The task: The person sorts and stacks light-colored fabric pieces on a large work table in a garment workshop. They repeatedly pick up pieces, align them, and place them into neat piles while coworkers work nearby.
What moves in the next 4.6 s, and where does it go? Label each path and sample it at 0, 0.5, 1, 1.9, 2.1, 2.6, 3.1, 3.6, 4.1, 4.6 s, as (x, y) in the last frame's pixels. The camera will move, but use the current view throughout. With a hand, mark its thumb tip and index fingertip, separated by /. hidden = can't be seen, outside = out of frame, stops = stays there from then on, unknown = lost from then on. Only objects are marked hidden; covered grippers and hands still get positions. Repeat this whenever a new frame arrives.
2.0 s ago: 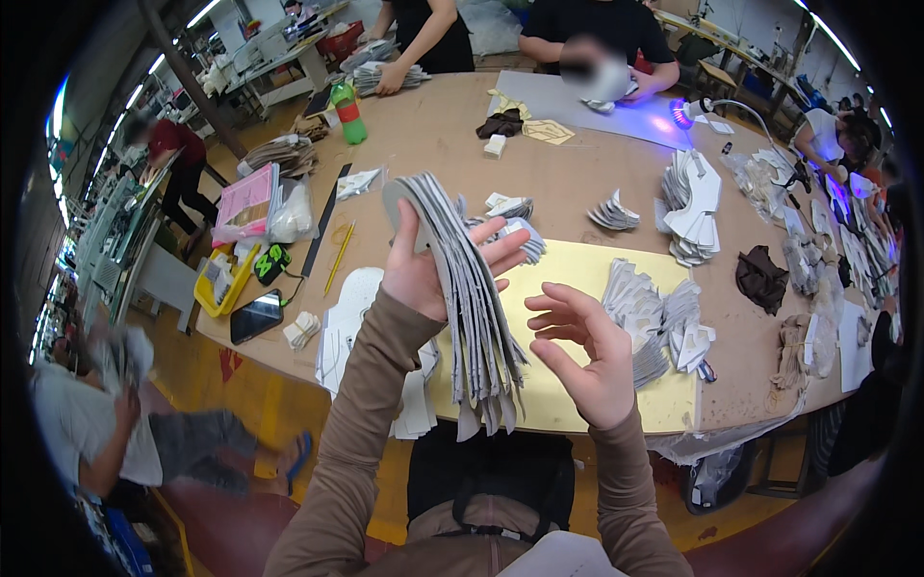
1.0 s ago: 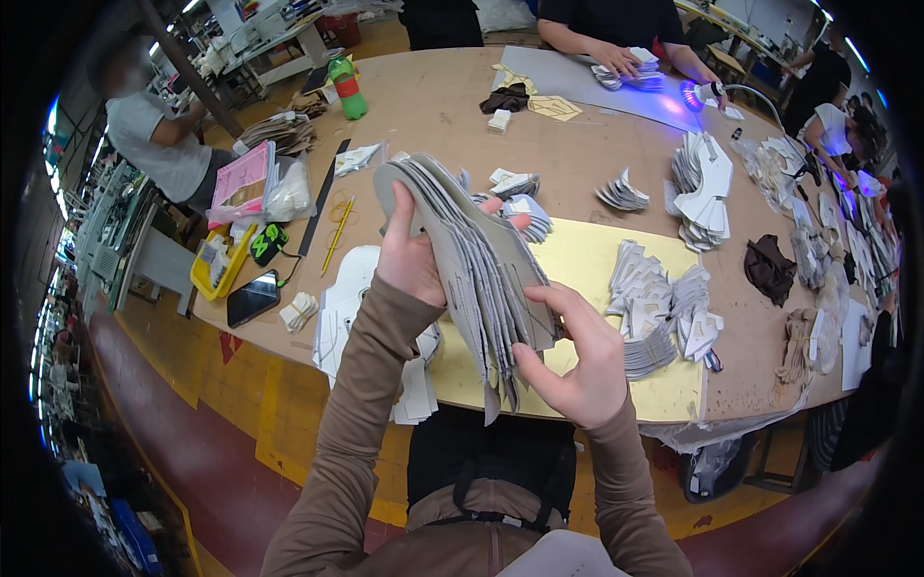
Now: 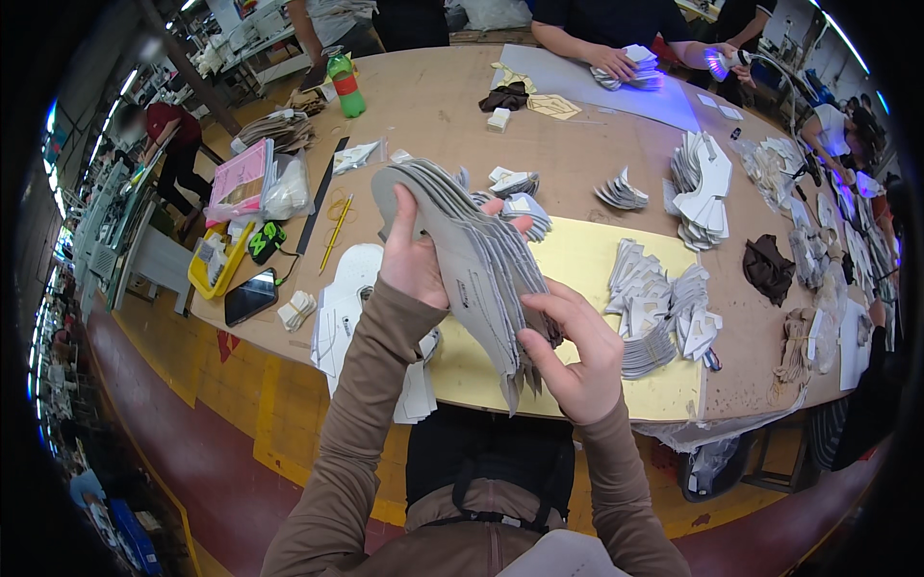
stack of large white shoe-upper pieces: (474, 274) (482, 267) (506, 371) (573, 268) stops
gooseneck UV lamp: (725, 61) (725, 61) (725, 61) (725, 61) (725, 61) (725, 61) (725, 61) (790, 102) (754, 100) (808, 152)
left hand: (388, 186)/(497, 201) (400, 206)/(513, 210) (470, 514)/(516, 388) (468, 348)/(480, 316) (465, 349)/(478, 319) (470, 343)/(486, 313) (686, 164)/(696, 150) (760, 94)/(760, 74) (784, 71)/(776, 65) (810, 71)/(806, 61)
right hand: (540, 324)/(533, 300) (517, 341)/(568, 279) (569, 424)/(578, 338) (628, 351)/(636, 328) (644, 352)/(653, 333) (705, 339)/(713, 321) (777, 188)/(782, 178) (780, 162)/(796, 148) stops

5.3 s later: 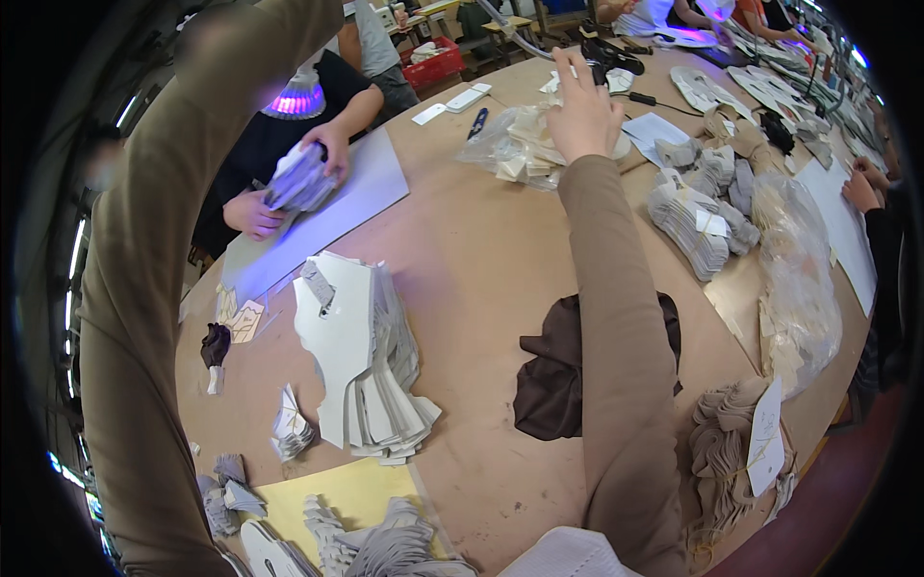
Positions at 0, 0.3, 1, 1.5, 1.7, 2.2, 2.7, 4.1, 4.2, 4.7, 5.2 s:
gooseneck UV lamp: (299, 87) (298, 94) (315, 77) (317, 89) (318, 91) (329, 88) (338, 85) (327, 79) stops
left hand: outside outside outside outside outside outside (349, 4)/outside unknown
right hand: (566, 106)/(560, 54) (566, 107)/(560, 53) (558, 94)/(542, 47) (581, 67)/(578, 38) (592, 70)/(588, 43) (585, 83)/(577, 55) (594, 82)/(604, 35) (214, 145)/(179, 68) (105, 292)/(49, 241) unknown

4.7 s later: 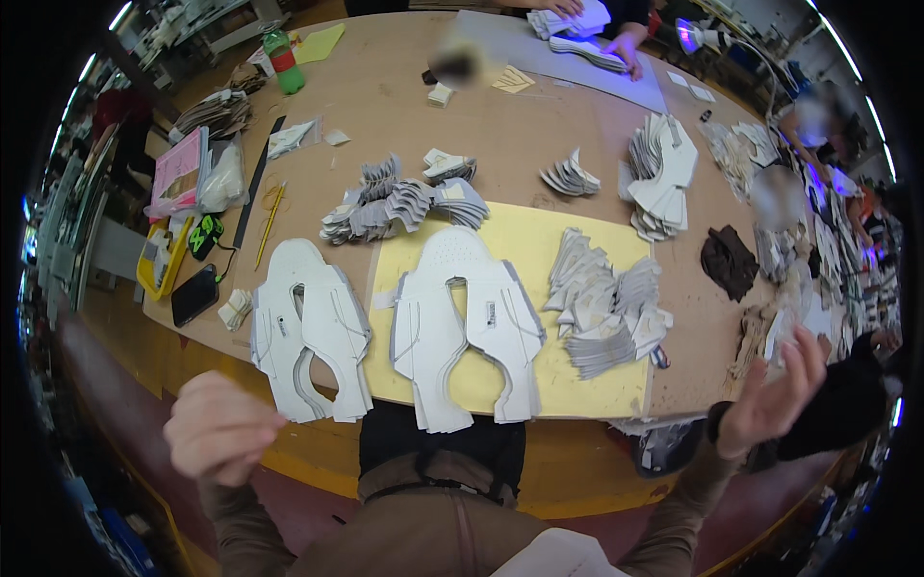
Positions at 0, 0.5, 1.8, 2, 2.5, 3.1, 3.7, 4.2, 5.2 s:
stack of small gray fabric pieces: (601, 351) (601, 351) (502, 385) (506, 390) (482, 368) (517, 418) (501, 375) (530, 385) (620, 395)
left hand: (269, 441)/(272, 426) (411, 365)/(412, 342) (502, 409)/(511, 351) (498, 411)/(518, 361) (495, 400)/(506, 345) (509, 437)/(541, 395) (499, 401)/(506, 346) (529, 411)/(540, 362) (234, 176)/(230, 175)
right hand: (763, 353)/(789, 336) (616, 354)/(650, 328) (526, 397)/(527, 390) (523, 400)/(525, 396) (588, 388)/(589, 412) (659, 401)/(647, 332) (490, 411)/(529, 351) (517, 412)/(551, 359) (651, 407)/(644, 368)

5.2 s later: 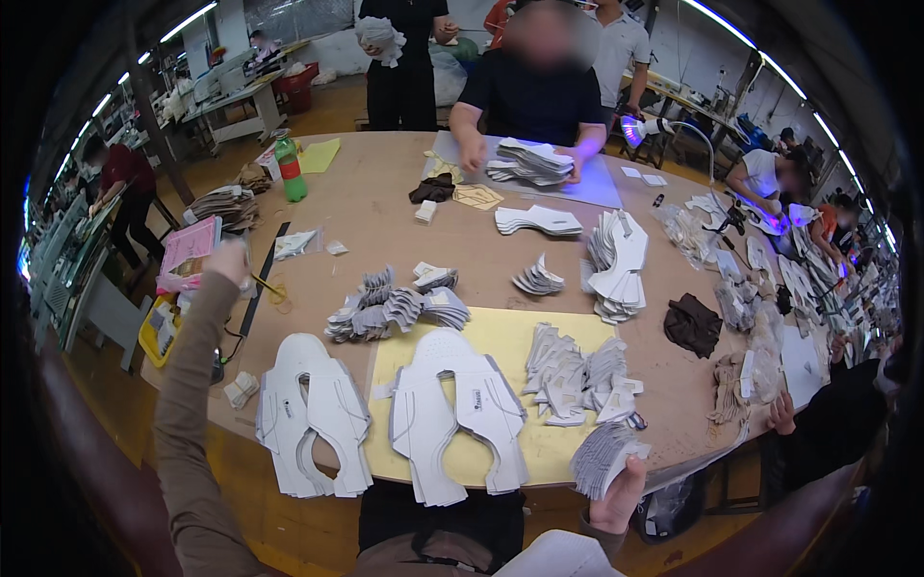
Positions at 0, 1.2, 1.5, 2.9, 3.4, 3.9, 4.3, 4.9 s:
stack of small gray fabric pieces: (603, 459) (627, 497) (633, 507) (483, 420) (483, 427) (478, 434) (478, 437) (478, 441)
yellow rubber bands: (264, 286) (783, 384) (805, 382) hidden hidden hidden hidden hidden
left hand: (244, 268)/(241, 267) (779, 374)/(773, 372) (768, 421)/(777, 391) (499, 452)/(494, 404) (496, 459)/(482, 401) (494, 465)/(478, 411) (490, 471)/(476, 416) (490, 473)/(479, 423)

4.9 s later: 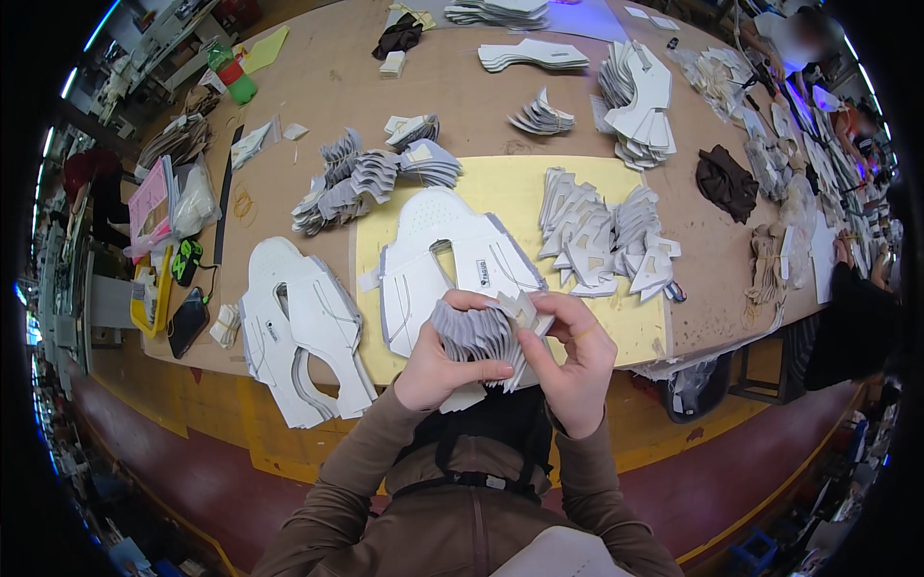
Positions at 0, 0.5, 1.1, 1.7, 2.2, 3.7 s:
stack of small gray fabric pieces: (488, 335) (491, 333) (499, 333) (498, 334) (413, 272) (402, 293)
smaller bundle of gray fabric pieces: hidden hidden hidden hidden (314, 330) (525, 295)
thin yellow rubber band: (585, 330) (582, 328) (580, 332) hidden hidden (507, 358)
left hand: (508, 373)/(489, 306) (509, 372)/(488, 305) (516, 369)/(498, 309) (502, 369)/(489, 316) (351, 328)/(325, 301) (514, 311)/(519, 292)
right hand: (518, 335)/(536, 302) (528, 334)/(531, 314) (525, 330)/(527, 311) (503, 337)/(521, 295) (428, 269)/(438, 230) (488, 450)/(461, 439)

